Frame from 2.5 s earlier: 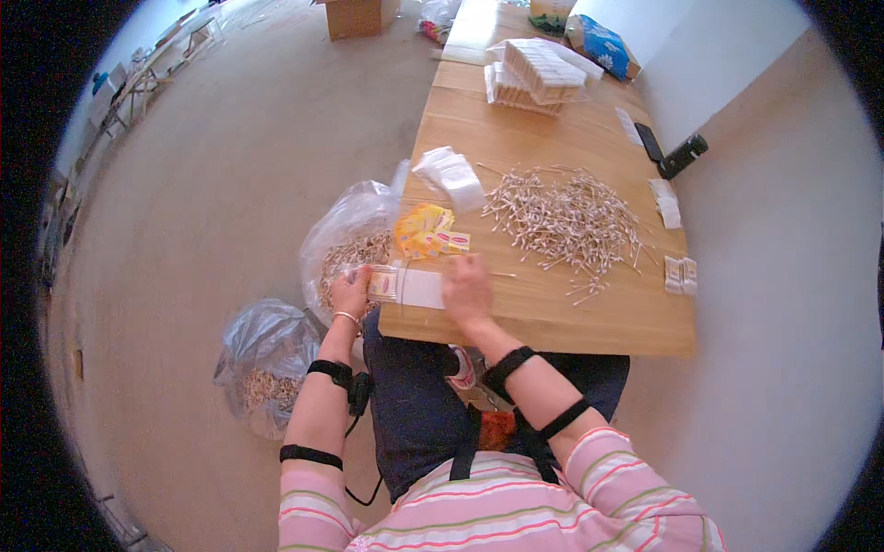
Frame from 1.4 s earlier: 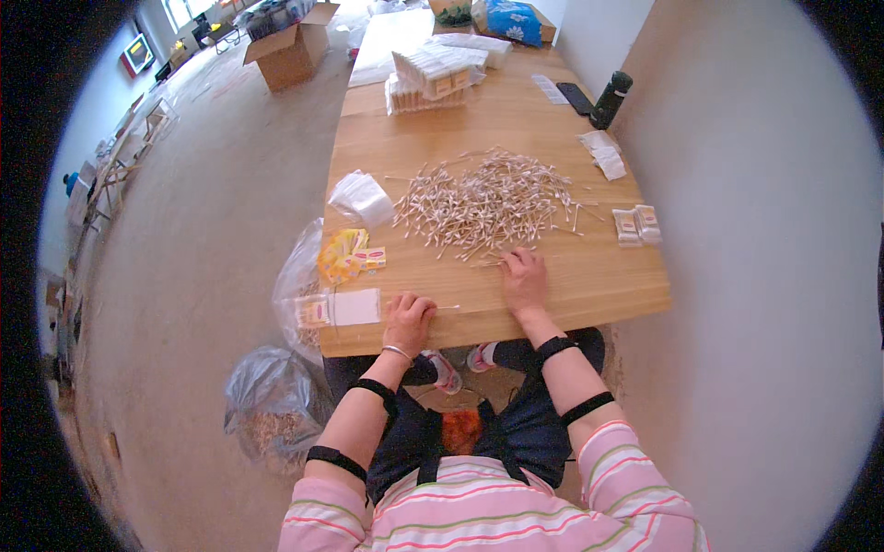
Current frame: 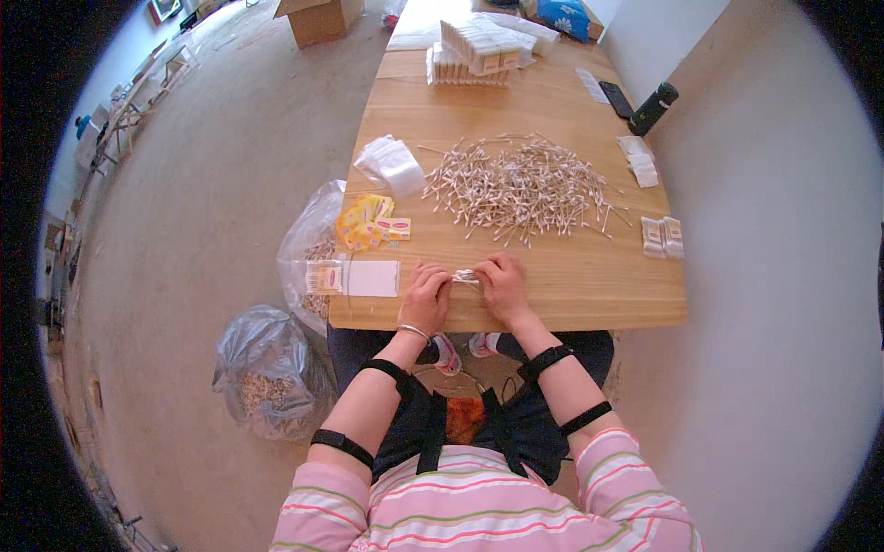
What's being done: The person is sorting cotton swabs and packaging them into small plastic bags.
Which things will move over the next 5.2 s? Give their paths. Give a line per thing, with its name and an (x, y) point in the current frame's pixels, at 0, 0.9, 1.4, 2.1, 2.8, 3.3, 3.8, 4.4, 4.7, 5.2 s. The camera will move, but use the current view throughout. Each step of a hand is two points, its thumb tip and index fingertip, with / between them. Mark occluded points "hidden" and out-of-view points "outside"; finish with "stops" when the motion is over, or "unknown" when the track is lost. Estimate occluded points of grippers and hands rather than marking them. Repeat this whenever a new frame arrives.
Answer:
small bunch of cotton swabs: (464, 277) (460, 273) (450, 275) stops
left hand: (449, 283)/(448, 278) (451, 286)/(443, 255) (454, 290)/(445, 259) (471, 297)/(451, 253) (412, 267)/(411, 246) stops
right hand: (475, 274)/(474, 268) (486, 257)/(484, 243) (501, 264)/(504, 242) (493, 270)/(493, 249) (435, 313)/(446, 267) (460, 294)/(462, 288) (470, 272)/(471, 265) (485, 266)/(487, 264) (465, 290)/(466, 285) (481, 258)/(484, 261)

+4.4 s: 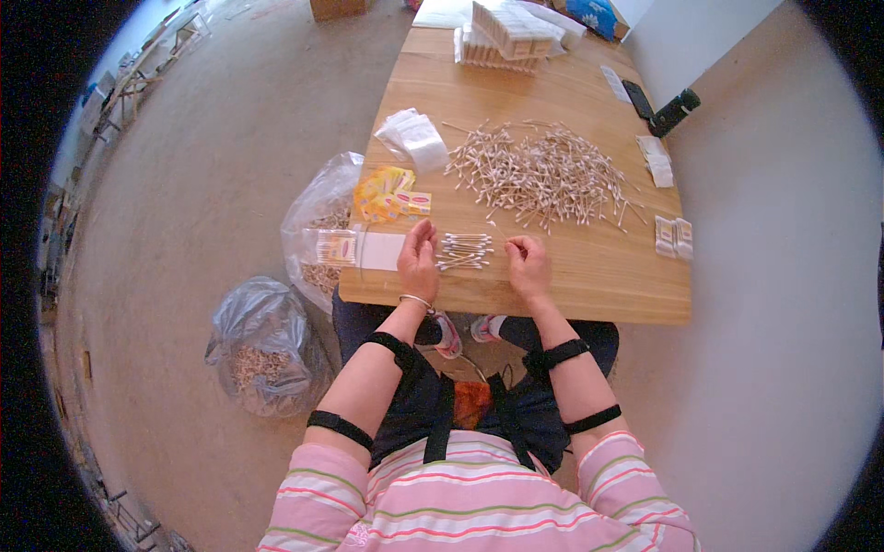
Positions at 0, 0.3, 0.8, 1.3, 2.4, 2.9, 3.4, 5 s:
right hand: (502, 249)/(504, 247) (480, 271)/(482, 266) (499, 241)/(501, 244) (408, 192)/(411, 176) (443, 268)/(469, 222) (461, 263)/(475, 226) (463, 257)/(459, 238) (465, 246)/(463, 228)

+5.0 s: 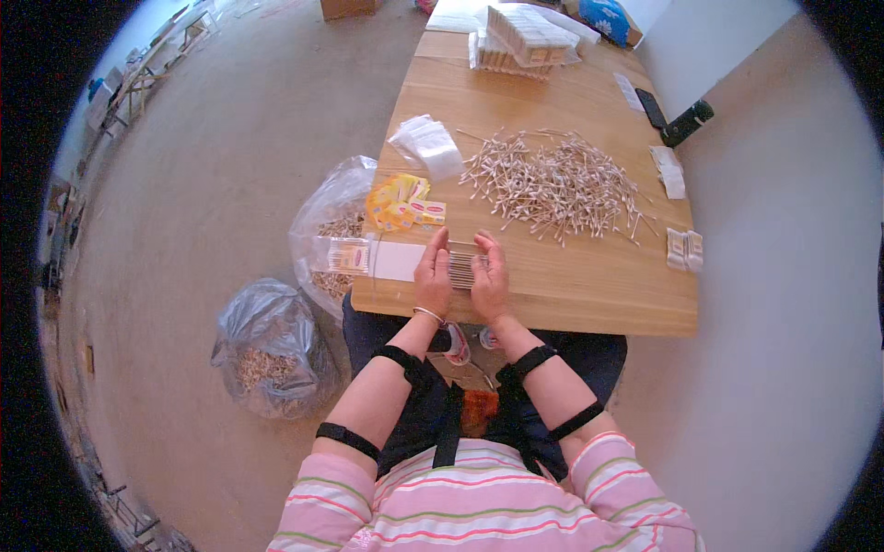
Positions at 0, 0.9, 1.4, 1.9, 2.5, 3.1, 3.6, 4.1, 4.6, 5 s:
left hand: (439, 249)/(441, 230) (435, 246)/(437, 230) (428, 241)/(436, 227) (454, 313)/(456, 285) (462, 317)/(454, 281) (463, 312)/(453, 273) (466, 306)/(454, 267) (462, 296)/(452, 262) (449, 289)/(450, 257) (449, 289)/(450, 260)
right hand: (478, 257)/(476, 239) (470, 261)/(479, 233) (448, 304)/(475, 250) (448, 310)/(472, 250) unknown

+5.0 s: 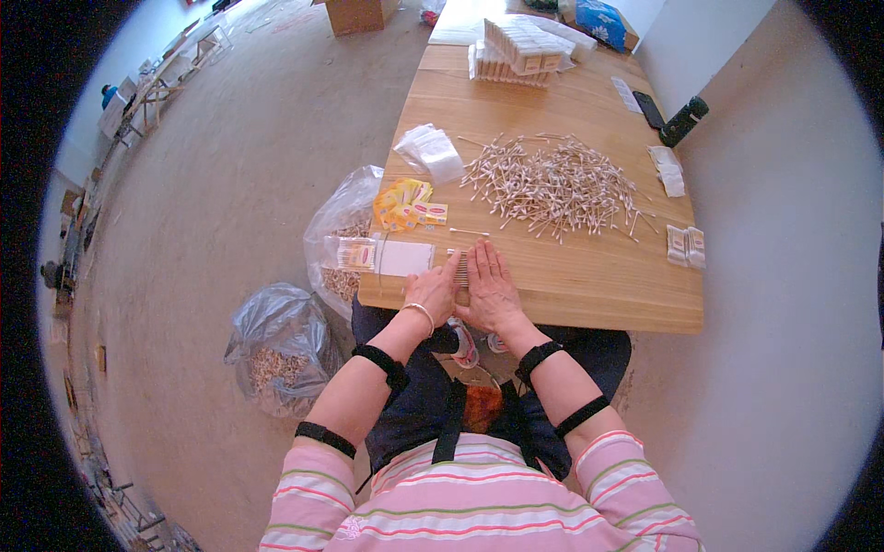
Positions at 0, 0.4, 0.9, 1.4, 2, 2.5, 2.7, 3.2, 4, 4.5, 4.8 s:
small clear plastic bag with label: (356, 254) (356, 254) (356, 254) (356, 254) (356, 254) (370, 261) (377, 260) (373, 258) (357, 256) (362, 256) (369, 251)
small bunch of cotton swabs: (463, 268) (462, 270) (461, 269) (450, 276) (410, 261) (395, 259) hidden hidden hidden hidden hidden
left hand: (453, 287)/(454, 259) (454, 284)/(454, 257) (452, 246)/(450, 241) (433, 256)/(438, 243) (393, 244)/(397, 232) (350, 244)/(340, 233) (355, 240)/(357, 248) (357, 239)/(360, 253) (335, 237)/(362, 230) (351, 242)/(360, 234) (376, 245)/(369, 227)

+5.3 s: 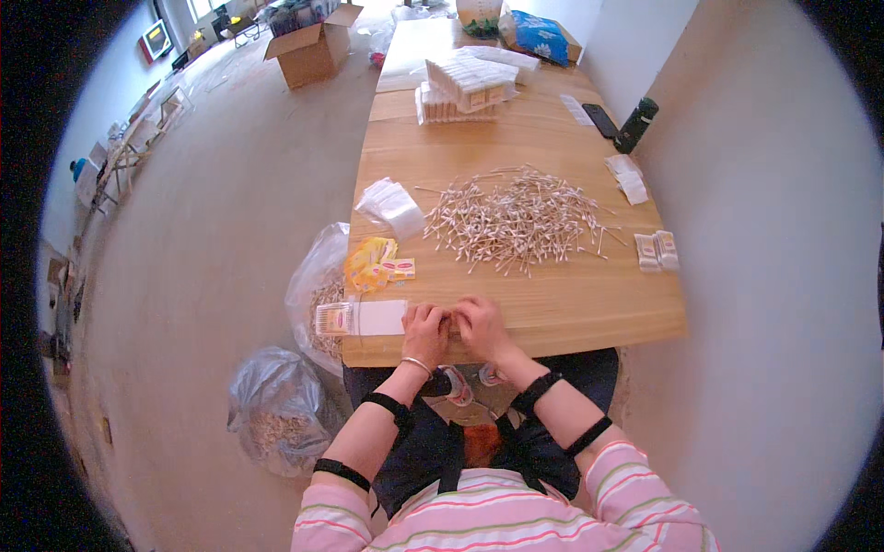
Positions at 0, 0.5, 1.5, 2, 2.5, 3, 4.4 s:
large pile of loose cotton swabs: (514, 218) (516, 216) (529, 219) (535, 229) stops
right hand: (459, 314)/(455, 304) (467, 281)/(469, 254) (456, 227)/(455, 225) (473, 309)/(468, 294) (499, 300)/(489, 287) (474, 305)/(471, 291) (501, 294)/(502, 289)

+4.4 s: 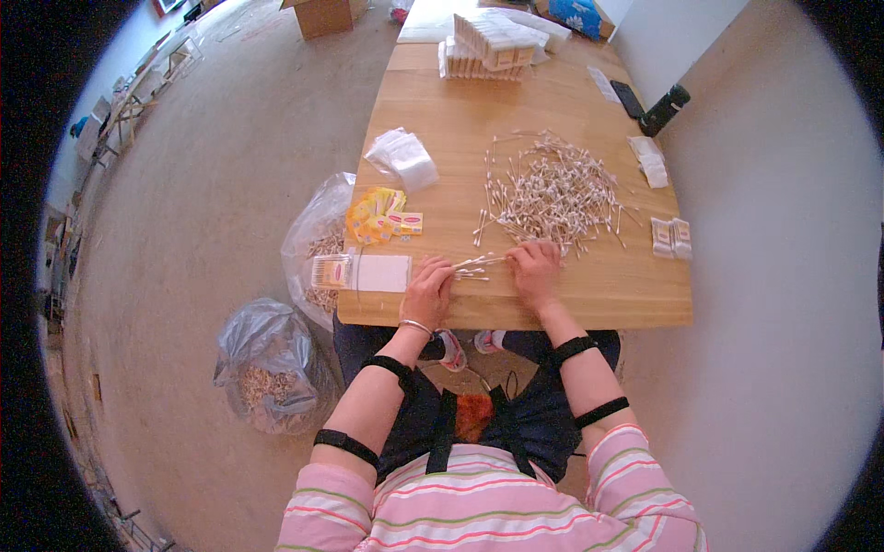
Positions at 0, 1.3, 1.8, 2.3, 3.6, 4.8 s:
small bunch of cotton swabs: (470, 268) (459, 274) (454, 276) (445, 283) (446, 273) (440, 273)
left hand: (451, 276)/(452, 271) (459, 285)/(449, 252) (446, 279)/(445, 253) (415, 260)/(418, 243) (411, 250)/(416, 233) (407, 248)/(417, 232)
right hand: (510, 260)/(511, 255) (477, 262)/(473, 257) (459, 279)/(471, 245) (435, 311)/(451, 266) (474, 251)/(486, 228) (444, 274)/(448, 241)

